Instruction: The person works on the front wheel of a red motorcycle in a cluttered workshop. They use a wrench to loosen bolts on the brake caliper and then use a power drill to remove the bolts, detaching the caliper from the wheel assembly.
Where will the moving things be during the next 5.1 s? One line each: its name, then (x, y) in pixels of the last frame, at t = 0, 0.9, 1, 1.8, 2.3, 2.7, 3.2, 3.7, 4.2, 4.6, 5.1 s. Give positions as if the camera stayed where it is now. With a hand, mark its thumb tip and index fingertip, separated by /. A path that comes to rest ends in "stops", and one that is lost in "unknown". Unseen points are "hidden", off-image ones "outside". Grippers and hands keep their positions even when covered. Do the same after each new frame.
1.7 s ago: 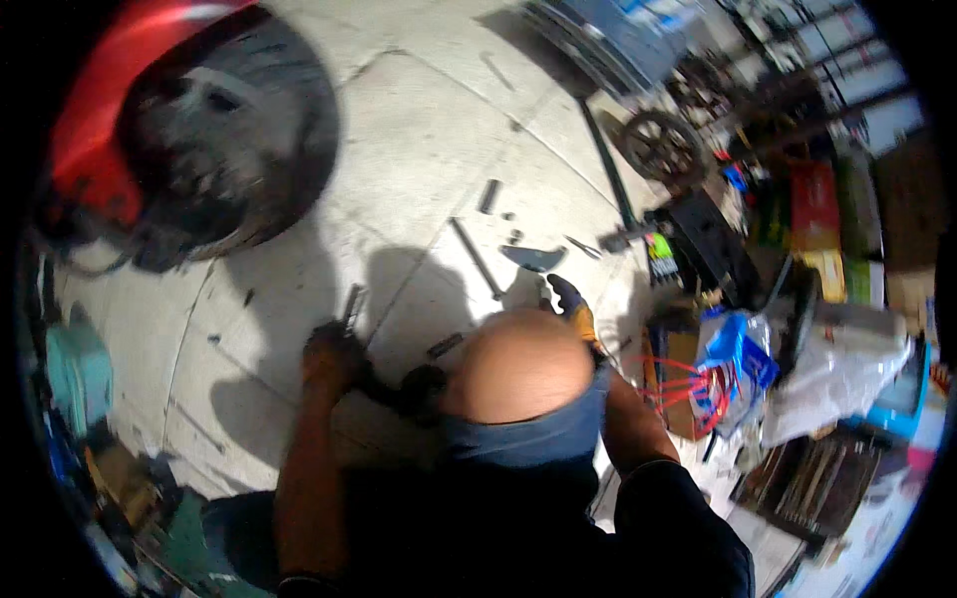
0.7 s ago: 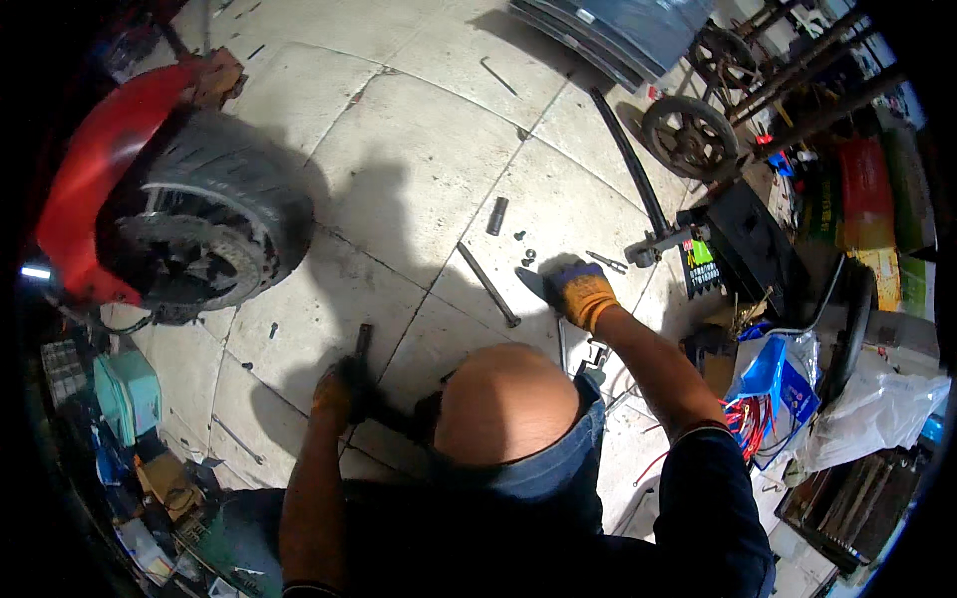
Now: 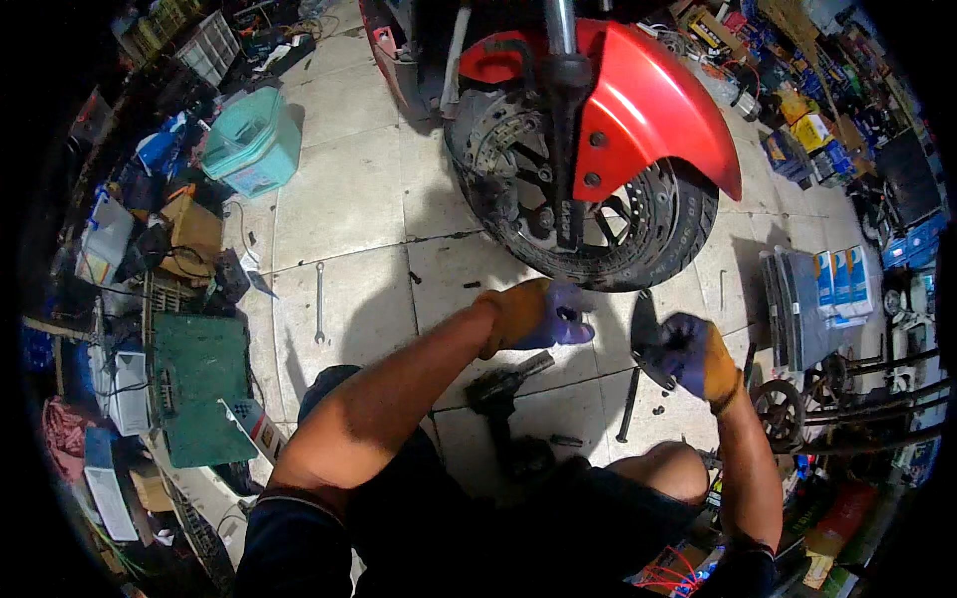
dark curved metal caliper bracket: (648, 336) (468, 268) (407, 273) (368, 323) (375, 320) (452, 285) (523, 258) (539, 232) (536, 216) (544, 219) (524, 216)
black brake caliper with hose: (498, 202) (498, 202) (498, 202) (498, 202) (498, 202) (498, 202) (483, 190) (495, 200) stops
left hand: (583, 335)/(583, 313) (499, 244)/(507, 241) (442, 198)/(450, 193) (385, 305)/(373, 289) (375, 315)/(375, 299) (454, 240)/(461, 246) (490, 221)/(497, 217) (500, 213)/(503, 211) (512, 261)/(521, 247) (502, 242)/(512, 231) (494, 206)/(506, 183)
right hand: (649, 354)/(666, 355) (519, 321)/(514, 301) (523, 329)/(520, 315) (488, 400)/(479, 393) (479, 391)/(485, 381) (470, 327)/(464, 308) (524, 298)/(519, 296) (536, 266)/(535, 261) (526, 255)/(525, 245) (549, 245)/(550, 232) (588, 271)/(562, 253)

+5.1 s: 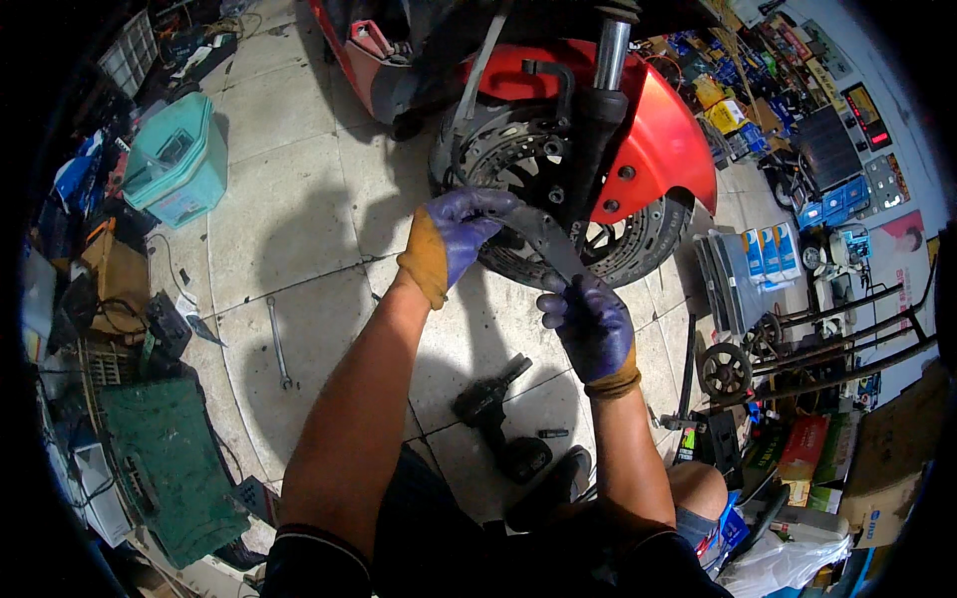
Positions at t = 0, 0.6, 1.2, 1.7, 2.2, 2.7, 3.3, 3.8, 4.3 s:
dark curved metal caliper bracket: (544, 236) (545, 234) (535, 223) (541, 226) (535, 274) (534, 284) (540, 282) (536, 273) (536, 272)
left hand: (497, 223)/(509, 199) (461, 236)/(458, 230) (494, 233)/(504, 229) (498, 234)/(507, 235) (503, 282)/(516, 271) (512, 311)/(521, 303) (538, 300)/(544, 295) (525, 300)/(534, 298) (535, 306)/(541, 296)
right hand: (602, 282)/(569, 266) (591, 263)/(582, 254) (566, 237)/(568, 220) (574, 236)/(575, 226) (561, 273)/(560, 267) (528, 316)/(529, 294) (541, 310)/(543, 298) (540, 305)/(543, 297) (540, 301)/(537, 289)

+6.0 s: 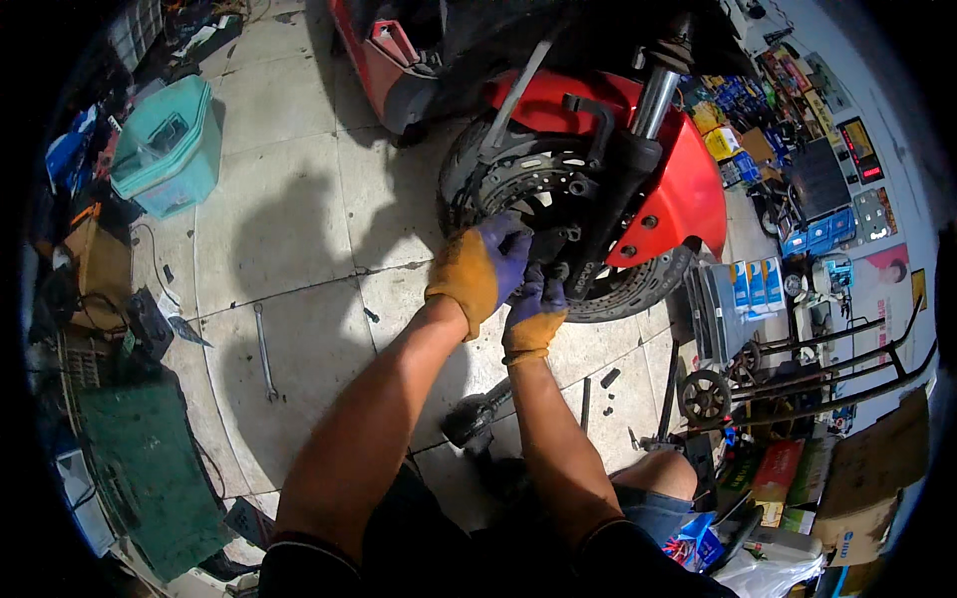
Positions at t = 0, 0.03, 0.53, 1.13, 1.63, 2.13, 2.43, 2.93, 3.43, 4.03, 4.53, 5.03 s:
dark curved metal caliper bracket: (544, 247) (544, 246) (553, 255) (528, 276) (545, 292) (536, 268) (537, 279) (528, 285) (528, 285) (544, 263) (549, 254) (545, 254)
left hand: (524, 240)/(521, 228) (526, 236)/(523, 220) (542, 246)/(543, 228) (511, 257)/(521, 244) (504, 291)/(521, 258) (508, 294)/(507, 280) (507, 295)/(504, 276) (481, 269)/(477, 257) (470, 246)/(467, 240) (479, 245)/(475, 245) (500, 272)/(495, 281) (505, 272)/(499, 259)
right hand: (535, 270)/(538, 254) (535, 270)/(538, 255) (537, 273)/(541, 258) (561, 321)/(558, 309) (579, 286)/(573, 277) (536, 308)/(522, 302) (522, 305)/(511, 298) (525, 311)/(517, 306) (536, 306)/(530, 299) (542, 285)/(545, 279) (550, 282)/(550, 275) (534, 284)/(531, 278)

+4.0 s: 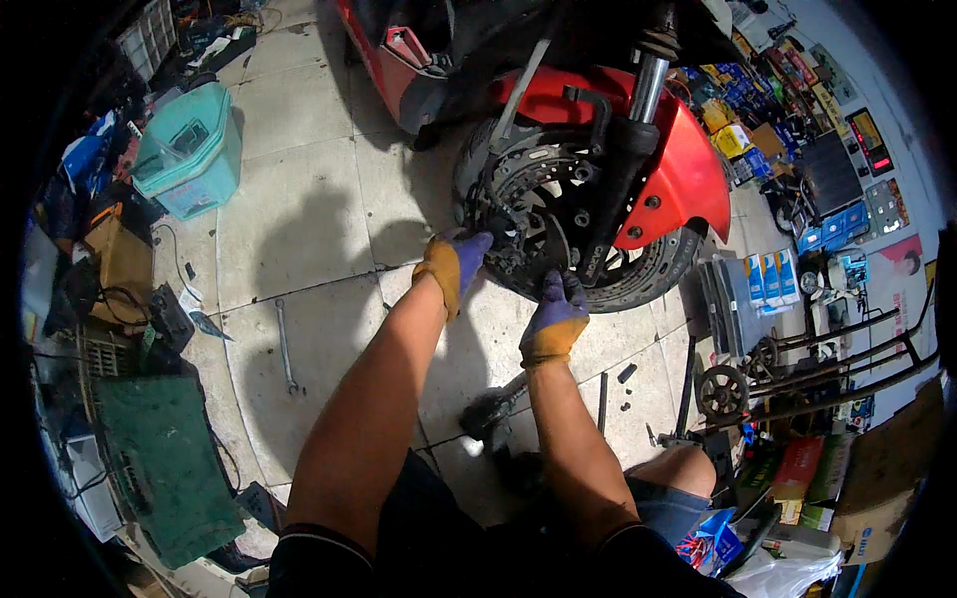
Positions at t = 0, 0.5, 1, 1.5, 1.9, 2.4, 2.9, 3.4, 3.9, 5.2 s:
dark curved metal caliper bracket: (552, 251) (555, 241) (551, 240) (540, 229) (545, 214) (550, 213) (565, 209) (568, 211) (575, 229) (548, 241)
black brake caliper with hose: (501, 232) (500, 231) (485, 209) (485, 209) (485, 209) (485, 209) (485, 209) (485, 220) (485, 227) (495, 221)
left hand: (488, 236)/(483, 236) (509, 262)/(504, 271) (512, 258)/(507, 247) (501, 253)/(504, 238) (509, 241)/(511, 219) (513, 242)/(513, 225) (517, 234)/(517, 213) (507, 231)/(510, 217) (496, 236)/(497, 237) (508, 262)/(508, 264)
right hand: (550, 272)/(553, 266) (557, 268)/(558, 262) (542, 270)/(538, 264) (538, 266)/(534, 249) (553, 258)/(542, 232) (557, 270)/(548, 238) (564, 265)/(556, 234) (574, 233)/(566, 226) (574, 251)/(570, 243) (549, 265)/(542, 256)

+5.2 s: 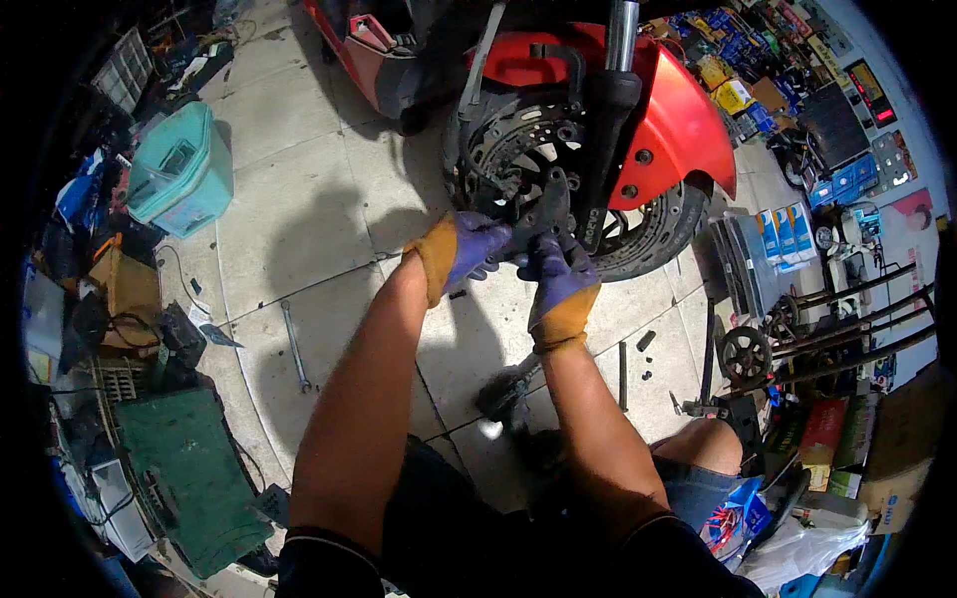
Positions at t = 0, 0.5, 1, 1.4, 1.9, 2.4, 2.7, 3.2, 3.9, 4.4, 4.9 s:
dark curved metal caliper bracket: (546, 212) (537, 210) (535, 192) (540, 192) (547, 197) (538, 198) (541, 186) (542, 177) (544, 182) (546, 184) (537, 190)
black brake caliper with hose: (486, 199) (486, 199) (486, 199) (497, 205) (496, 200) (494, 194) (499, 183) (502, 172) stops
left hand: (507, 237)/(508, 240) (506, 250)/(502, 230) (517, 229)/(511, 214) (483, 215)/(474, 207) (505, 223)/(509, 226) (504, 215)/(510, 214) (503, 211)/(509, 206) (518, 207)/(514, 191) (514, 205)/(514, 192) (514, 208)/(516, 192) (509, 200)/(509, 191)
right hand: (548, 237)/(541, 227) (529, 243)/(526, 231) (531, 233)/(533, 217) (542, 223)/(545, 206) (547, 226)/(545, 211) (546, 220)/(548, 203) (545, 215)/(545, 200) (547, 206)/(546, 189) (546, 210)/(542, 198) (544, 212)/(538, 202) (537, 207)/(533, 188)

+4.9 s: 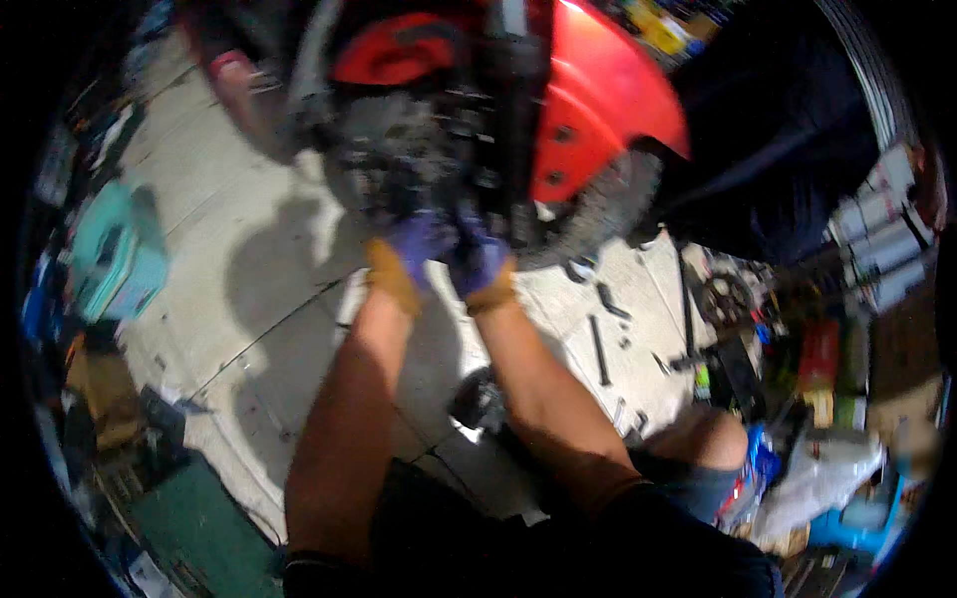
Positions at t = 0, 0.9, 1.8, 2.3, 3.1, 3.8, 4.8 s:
dark curved metal caliper bracket: (453, 187) (416, 194) (375, 192) (363, 205) (451, 179) (474, 172) (476, 175)
black brake caliper with hose: (407, 187) (372, 170) (338, 176) (322, 184) (412, 178) (431, 175) (431, 174)
short dark bolt: (624, 326) (624, 326) (624, 326) (614, 339) (589, 318) (457, 235) hidden
left hand: (423, 207)/(423, 195) (422, 212)/(433, 188) (366, 205)/(378, 189) (348, 205)/(360, 188) (431, 203)/(428, 192) (441, 200)/(440, 182) (441, 202)/(438, 181)
right hand: (456, 206)/(448, 185) (447, 280)/(440, 266) (606, 333)/(603, 339) (612, 345)/(616, 349) (586, 320)/(585, 316) (470, 242)/(463, 240) (451, 220)/(444, 227)

